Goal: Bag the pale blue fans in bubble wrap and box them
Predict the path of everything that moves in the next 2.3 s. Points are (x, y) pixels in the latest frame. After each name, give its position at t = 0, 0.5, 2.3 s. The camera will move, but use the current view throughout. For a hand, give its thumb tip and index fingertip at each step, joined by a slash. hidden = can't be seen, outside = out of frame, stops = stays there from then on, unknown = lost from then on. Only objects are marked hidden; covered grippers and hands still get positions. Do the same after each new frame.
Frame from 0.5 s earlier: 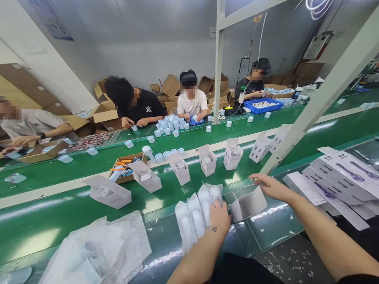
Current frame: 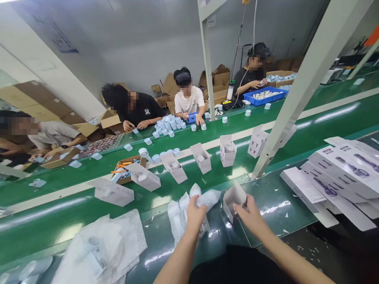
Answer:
bubble-wrapped blue fan: (207, 200) (215, 198) (245, 202)
left hand: (203, 207)/(198, 196) (201, 196)/(203, 198) (231, 200)/(225, 205)
right hand: (234, 204)/(238, 196) (239, 202)/(229, 191) (241, 204)/(246, 192)

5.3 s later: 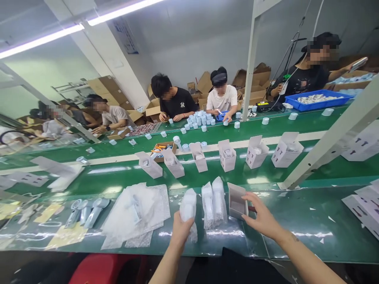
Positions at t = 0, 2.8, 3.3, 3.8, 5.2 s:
white product box: (238, 202) hidden (157, 162) stops
white product box: hidden outside outside (262, 206) (240, 194)
right hand: (246, 215)/(241, 199) outside outside (263, 216)/(267, 203) (246, 193)/(250, 200)

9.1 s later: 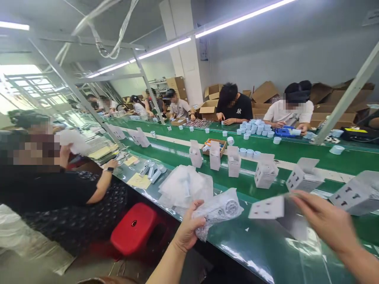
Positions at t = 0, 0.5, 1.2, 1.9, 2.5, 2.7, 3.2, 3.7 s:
white product box: (277, 215) (221, 203) (223, 191) (194, 163) (176, 149) (173, 148) (178, 148) (178, 148)
bubble-wrapped blue fan: (218, 211) (193, 191) hidden hidden hidden hidden hidden hidden
pale blue handheld fan: (159, 173) (159, 173) (159, 173) (159, 173) (157, 174) (157, 172) (207, 176) (224, 218)
bubble-wrapped blue fan: (187, 186) (187, 186) (187, 186) (187, 186) (187, 186) (187, 186) (186, 180) (186, 175)
left hand: (204, 220)/(202, 203) (183, 190)/(185, 187) (228, 197)/(225, 191) (162, 183)/(164, 188) (154, 182)/(154, 180) (157, 175)/(157, 177) (186, 181)/(184, 178) (188, 180)/(184, 172)
right hand: (298, 200)/(293, 196) (227, 197)/(228, 188) (228, 205)/(226, 193) (195, 172)/(199, 156) (177, 154)/(180, 145) (173, 153)/(177, 146) (204, 168)/(205, 171) (226, 209)/(224, 212)

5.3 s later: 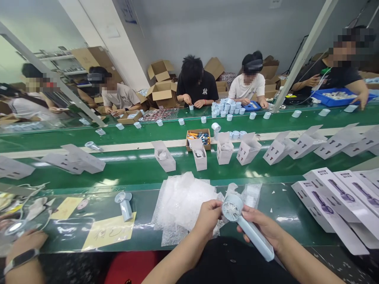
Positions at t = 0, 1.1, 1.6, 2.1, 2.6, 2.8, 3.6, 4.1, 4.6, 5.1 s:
pale blue handheld fan: (246, 225) (288, 244) (256, 213) (243, 200) (243, 197) stops
pale blue handheld fan: (125, 204) (125, 204) (125, 204) (136, 200) (235, 208) (241, 219) (244, 216) (241, 221) (230, 230) (244, 230)
clear bubble wrap bag: (223, 207) (287, 249) (257, 220) (243, 207) (243, 200) stops
left hand: (227, 206)/(226, 208) (265, 238)/(269, 243) (176, 201)/(176, 205) (147, 197)/(148, 203) (191, 229)/(196, 220) (194, 214)/(197, 218) (189, 184)/(189, 185) (203, 222)/(205, 223) (201, 208)/(201, 213) (196, 209)/(198, 211)

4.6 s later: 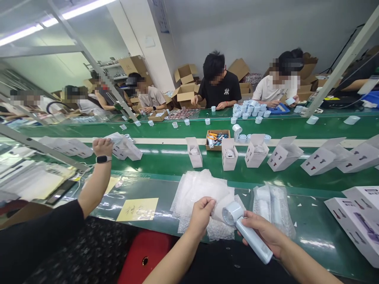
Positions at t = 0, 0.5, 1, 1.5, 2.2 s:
pale blue handheld fan: (246, 230) (262, 233) (243, 231) (241, 225) (238, 231)
clear bubble wrap bag: (221, 207) (226, 206) (232, 200) (239, 220) (237, 229)
left hand: (218, 202)/(218, 207) (214, 202)/(215, 205) (226, 221)/(233, 223) (230, 219)/(230, 224) (240, 239)/(240, 224)
right hand: (239, 221)/(236, 216) (260, 225)/(252, 217) (235, 213)/(237, 217) (249, 216)/(249, 227) (238, 217)/(240, 228)

